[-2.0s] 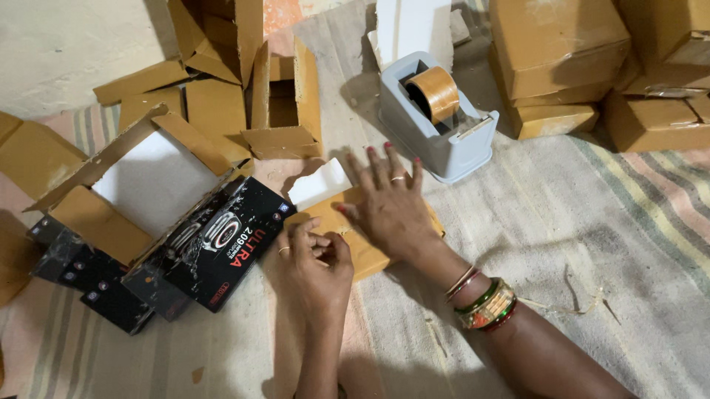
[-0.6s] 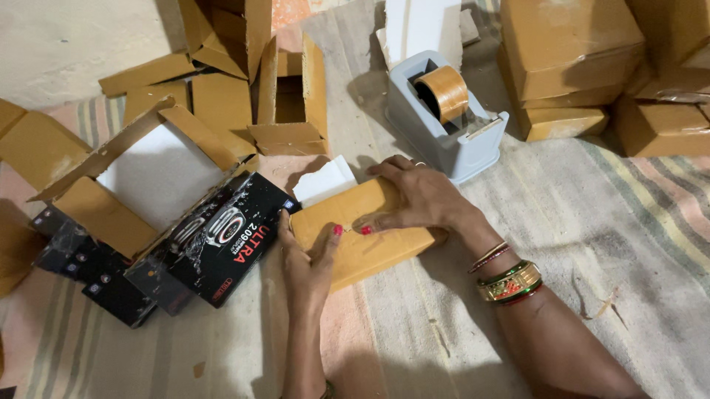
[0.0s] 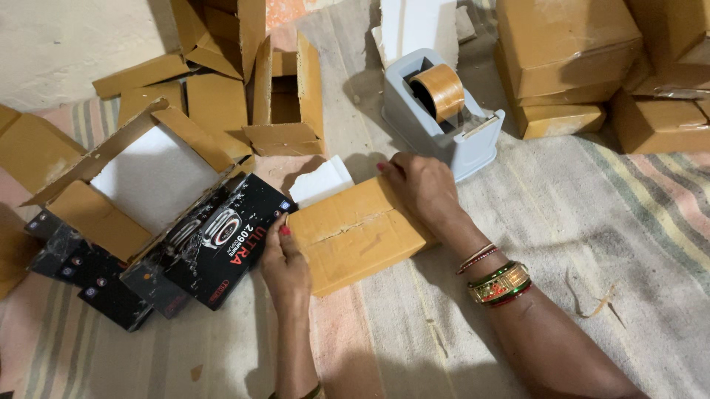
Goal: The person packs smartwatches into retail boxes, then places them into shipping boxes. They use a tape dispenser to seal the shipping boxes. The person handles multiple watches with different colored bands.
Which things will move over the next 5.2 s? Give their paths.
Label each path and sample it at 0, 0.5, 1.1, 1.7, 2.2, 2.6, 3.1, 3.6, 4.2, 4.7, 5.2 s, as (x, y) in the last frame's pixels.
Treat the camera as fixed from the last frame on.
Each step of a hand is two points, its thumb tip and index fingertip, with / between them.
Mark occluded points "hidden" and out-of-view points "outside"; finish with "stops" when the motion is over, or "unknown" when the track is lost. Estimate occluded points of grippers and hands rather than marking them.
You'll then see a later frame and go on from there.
taped brown shipping box: (357, 233) (366, 227) (365, 221) (360, 227) (363, 211) (470, 47) (619, 23) (556, 57) stops
black ULTRA watch box lid: (231, 241) (231, 241) (231, 241) (231, 241) (231, 241) (231, 241) (231, 241) (236, 228) (275, 231) (326, 226) (321, 229)
small white foam piece: (321, 181) (321, 181) (321, 181) (321, 181) (321, 181) (321, 181) (321, 181) (321, 181) (330, 178) (335, 186) (335, 186)
left hand: (287, 230)/(286, 215) (307, 233)/(301, 233) (317, 246)/(303, 235) (318, 236)/(304, 237) (305, 241)/(299, 229) (307, 241)/(295, 220) (313, 243)/(304, 224) (262, 244)/(216, 231) (301, 274)/(242, 245) (307, 251)/(256, 216) (296, 231)/(308, 215)
right hand: (381, 166)/(393, 175) (388, 193)/(405, 172) (421, 174)/(409, 162) (349, 194)/(366, 147) (385, 181)/(387, 150) (506, 104)/(548, 27) (636, 66)/(613, 13) (560, 56)/(557, 38) (364, 205)/(347, 187) (349, 262)/(332, 203) (329, 256)/(330, 202)

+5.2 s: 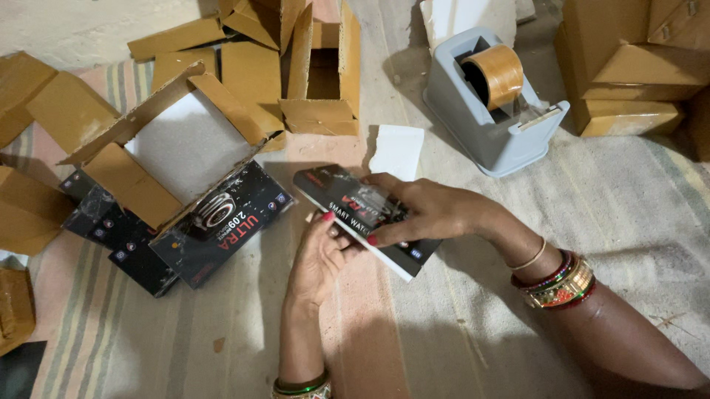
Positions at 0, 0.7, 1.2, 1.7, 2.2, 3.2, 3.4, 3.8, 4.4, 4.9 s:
black ULTRA watch box lid: (366, 216) (398, 177) (418, 167) (426, 155) stops
white watch box tray: (361, 241) (332, 239) (361, 219) (275, 227) (277, 231) (315, 235) (331, 236) (306, 228) (290, 229) (303, 229)
smartwatch body: hidden (370, 274) (380, 267) (389, 261) (380, 238) (415, 167) (368, 213) (352, 262) (338, 261) (348, 260)
black ribbed watch strap: hidden hidden hidden (361, 208) (361, 208) (361, 208) (361, 208) (361, 208) (361, 208) (373, 176)
left hand: (329, 215)/(340, 197) (322, 218)/(327, 202) (379, 225)/(322, 194) (272, 237)/(276, 200) (246, 237)/(266, 185) (270, 222)/(316, 185) (284, 216)/(322, 189) (266, 231)/(292, 196) (251, 237)/(297, 188) (265, 230)/(306, 186)
right hand: (367, 244)/(367, 185) (391, 202)/(402, 159) (408, 205)/(413, 146) (396, 255)/(396, 226) (393, 257)/(377, 232) (410, 132)/(387, 173) (372, 210)/(361, 212) (358, 262)/(350, 247) (374, 212)/(373, 203) (382, 213)/(379, 191)

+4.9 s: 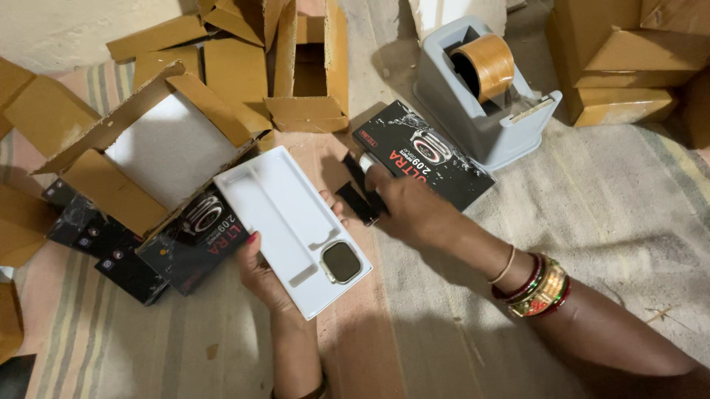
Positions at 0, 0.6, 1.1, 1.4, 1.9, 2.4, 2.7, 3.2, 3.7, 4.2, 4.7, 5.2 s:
white watch box tray: (293, 231) (326, 227) (310, 232) (310, 233) (338, 227) (335, 235) (336, 229) (343, 229) (357, 226) (367, 230) (373, 228) (407, 242)
smartwatch body: (341, 262) (373, 276) (356, 261) (357, 262) (386, 269) (375, 258) (378, 254) (385, 258) (398, 260) (410, 265) (418, 271) (450, 284)
black ribbed watch strap: (359, 177) (311, 216) (297, 230) (295, 235) (332, 256) (297, 264) (294, 263) (286, 277) (298, 272) (333, 304) (361, 349) (424, 354)
black watch strap with buckle: (355, 203) (357, 203) (359, 203) (361, 184) (312, 210) (307, 225) (307, 217) (314, 218) (327, 213) (339, 220) (347, 218) (380, 233)
white charging cable: (393, 198) (393, 198) hidden hidden hidden (377, 204) (373, 189) (368, 211) (329, 195) (349, 236) (401, 281) (437, 282)
left hand: (252, 233)/(296, 185) (276, 219)/(306, 200) (255, 224)/(308, 185) (255, 224)/(302, 183) (287, 219)/(314, 197) (290, 216)/(319, 193) (282, 211)/(302, 197) (290, 213)/(318, 199) (302, 210)/(330, 197) (317, 212)/(346, 201) (322, 210)/(353, 197) (355, 216)/(379, 206)
right hand: (375, 211)/(372, 188) (342, 263)/(328, 239) (363, 217)/(355, 196) (362, 207)/(366, 197) (334, 235)/(325, 207) (384, 188)/(388, 187) (407, 206)/(413, 202) (381, 185)/(391, 184) (363, 188)/(375, 189) (369, 196)/(384, 193) (401, 220)/(412, 211) (418, 224)/(427, 211)

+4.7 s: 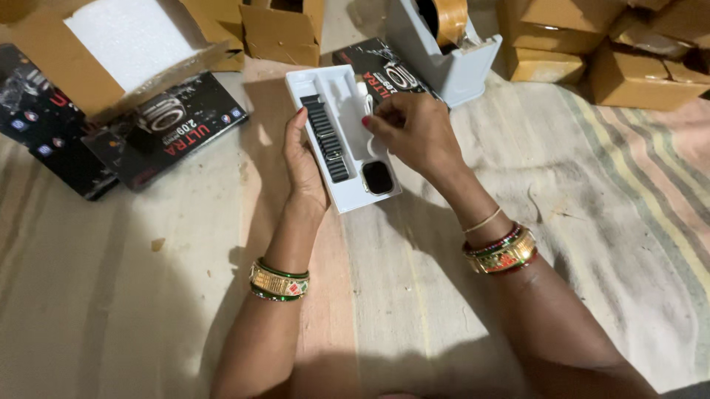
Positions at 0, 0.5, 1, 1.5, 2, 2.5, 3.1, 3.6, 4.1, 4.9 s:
black ULTRA watch box lid: (386, 75) (386, 75) (386, 75) (386, 75) (391, 73) (388, 51) (322, 140) (311, 145) (312, 160) (370, 144)
white watch box tray: (343, 137) (370, 156) (373, 160) (364, 156) (354, 154) (303, 150) (295, 170) hidden hidden hidden
smartwatch body: (377, 177) (402, 194) (404, 199) (398, 195) (391, 191) (339, 179) hidden hidden hidden hidden
black ribbed watch strap: (334, 161) (359, 181) (363, 183) (357, 183) (348, 180) (298, 173) hidden hidden hidden hidden
black watch strap with buckle: (321, 126) (348, 146) (355, 148) (342, 147) (332, 148) (282, 143) hidden hidden hidden hidden
white charging cable: (369, 116) (380, 132) (388, 132) (390, 102) (360, 144) (308, 137) hidden hidden hidden hidden
left hand: (300, 111)/(328, 108) (328, 123)/(349, 122) (347, 128)/(360, 127) (333, 130)/(348, 125) (319, 133)/(335, 128) (268, 125)/(286, 121) (273, 133)/(298, 129) (271, 134)/(297, 132) (259, 124)/(259, 121) (305, 142)/(297, 134)
right hand: (368, 121)/(378, 119) (381, 133)/(390, 126) (386, 137)/(397, 134) (388, 115)/(392, 122) (399, 109)/(411, 101) (408, 88)/(425, 77) (329, 201)/(365, 158) (314, 210)/(341, 149) (335, 212)/(330, 143) (420, 90)/(419, 96)

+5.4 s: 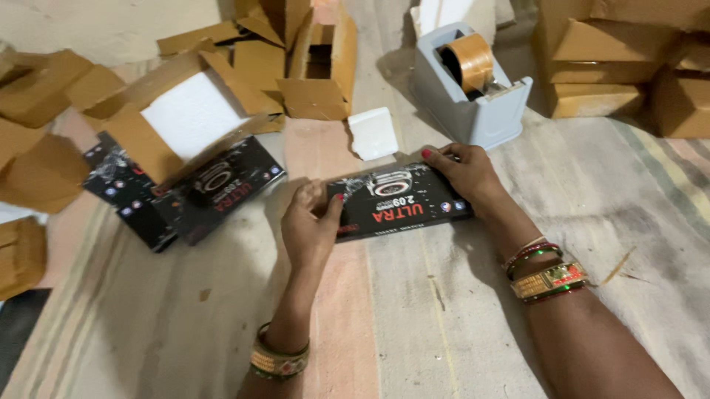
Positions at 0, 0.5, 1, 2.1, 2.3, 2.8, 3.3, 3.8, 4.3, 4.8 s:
foam-lined brown shipping box: (183, 114) (183, 114) (281, 151) (377, 261) (370, 235) (370, 232) (368, 221) (362, 223) (362, 218) (357, 216)
black ULTRA watch box lid: (397, 199) (400, 208) (456, 122) (331, 157) (390, 146) (368, 223) (357, 225) (358, 219) stops
left hand: (335, 195)/(314, 179) (245, 155)/(217, 133) (259, 145)/(260, 142) (372, 235)/(371, 188) (340, 249)/(324, 209) (321, 254)/(297, 197) (372, 242)/(344, 235) (324, 241)/(303, 218) (306, 291)/(305, 240) (314, 272)/(302, 221)
right hand: (426, 153)/(430, 165) (423, 159)/(429, 165) (514, 90)/(521, 84) (439, 136)/(431, 136) (472, 116)/(469, 117) (402, 183)/(400, 174) (385, 224)/(374, 180) (426, 205)/(425, 184) (442, 204)/(441, 185) (429, 241)/(429, 191)

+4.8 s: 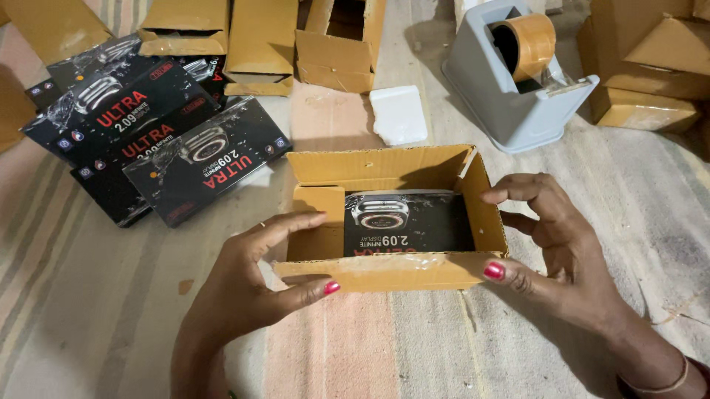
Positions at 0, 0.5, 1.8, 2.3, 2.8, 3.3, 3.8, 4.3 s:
foam-lined brown shipping box: (390, 222) (395, 229) (390, 242) (390, 241) (392, 240) (386, 241) stops
left hand: (328, 287)/(316, 219) (316, 263)/(304, 233) (320, 273)/(317, 221) (318, 253)/(317, 221) (381, 262)/(379, 214) (422, 303)/(409, 222) stops
right hand: (488, 268)/(488, 202) (477, 246)/(506, 193) (467, 274)/(454, 201) (457, 253)/(447, 201) (452, 259)/(444, 210) (531, 137)/(583, 83) (550, 76)/(562, 87) (594, 91)/(586, 77)

